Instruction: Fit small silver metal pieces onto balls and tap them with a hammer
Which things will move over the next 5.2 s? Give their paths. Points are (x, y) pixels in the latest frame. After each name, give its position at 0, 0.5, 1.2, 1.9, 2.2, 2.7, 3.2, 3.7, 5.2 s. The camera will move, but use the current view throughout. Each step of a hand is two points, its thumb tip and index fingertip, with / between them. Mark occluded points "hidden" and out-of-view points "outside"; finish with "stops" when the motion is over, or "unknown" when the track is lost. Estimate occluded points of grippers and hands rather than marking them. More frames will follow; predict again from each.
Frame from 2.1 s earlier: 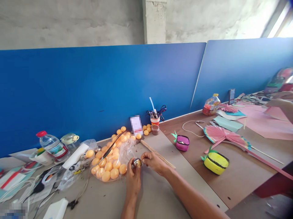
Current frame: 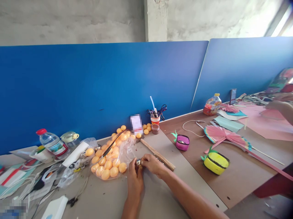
right hand: (142, 163)/(142, 164) (143, 161)/(142, 162) (156, 159)/(154, 160) (143, 153)/(141, 154) (141, 158)/(142, 156) (141, 163)/(140, 163) (141, 164)/(141, 163) (139, 164)/(142, 164) (152, 161)/(149, 162)

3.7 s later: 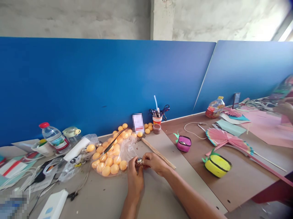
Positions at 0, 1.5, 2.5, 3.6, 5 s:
right hand: (140, 163)/(143, 162) (153, 160)/(149, 161) (143, 158)/(143, 157) (141, 160)/(143, 160) (140, 161)/(144, 160)

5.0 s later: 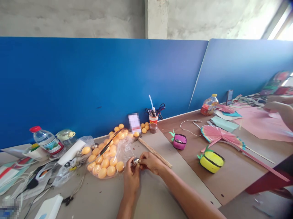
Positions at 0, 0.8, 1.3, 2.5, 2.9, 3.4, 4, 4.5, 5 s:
right hand: (137, 162)/(140, 160) (152, 158)/(148, 159) (147, 155)/(145, 155) (138, 161)/(138, 161) (137, 161)/(139, 161) (137, 162)/(139, 161) (135, 162)/(140, 161) (145, 153)/(145, 154) (151, 159)/(148, 160)

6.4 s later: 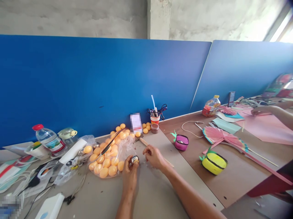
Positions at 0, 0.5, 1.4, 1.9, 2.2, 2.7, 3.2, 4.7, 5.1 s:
right hand: (147, 155)/(144, 155) (140, 159)/(140, 158) (139, 162)/(141, 161) (137, 162)/(142, 159) (143, 151)/(145, 154) (140, 158)/(139, 154) (139, 159)/(138, 156) (145, 157)/(142, 159) (145, 155)/(141, 154)

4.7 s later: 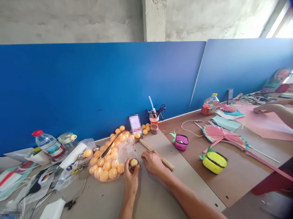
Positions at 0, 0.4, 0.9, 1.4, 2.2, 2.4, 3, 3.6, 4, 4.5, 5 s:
right hand: (145, 159)/(142, 160) (145, 156)/(141, 156) (144, 155)/(143, 154) (141, 156)/(140, 156) (141, 163)/(140, 163) (140, 163)/(141, 163) (140, 164)/(140, 163) (142, 161)/(142, 161) (154, 160)/(149, 160) (152, 157)/(148, 157) (142, 158)/(142, 158)

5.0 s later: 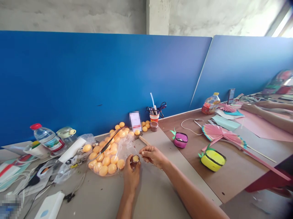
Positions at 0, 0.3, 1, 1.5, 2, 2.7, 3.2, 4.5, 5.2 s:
right hand: (142, 154)/(141, 154) (142, 158)/(141, 156) (143, 161)/(142, 161) (144, 161)/(142, 160) (143, 160)/(142, 159) (154, 155)/(151, 157) (154, 156)/(152, 157) (141, 160)/(142, 160) (142, 161)/(142, 160)

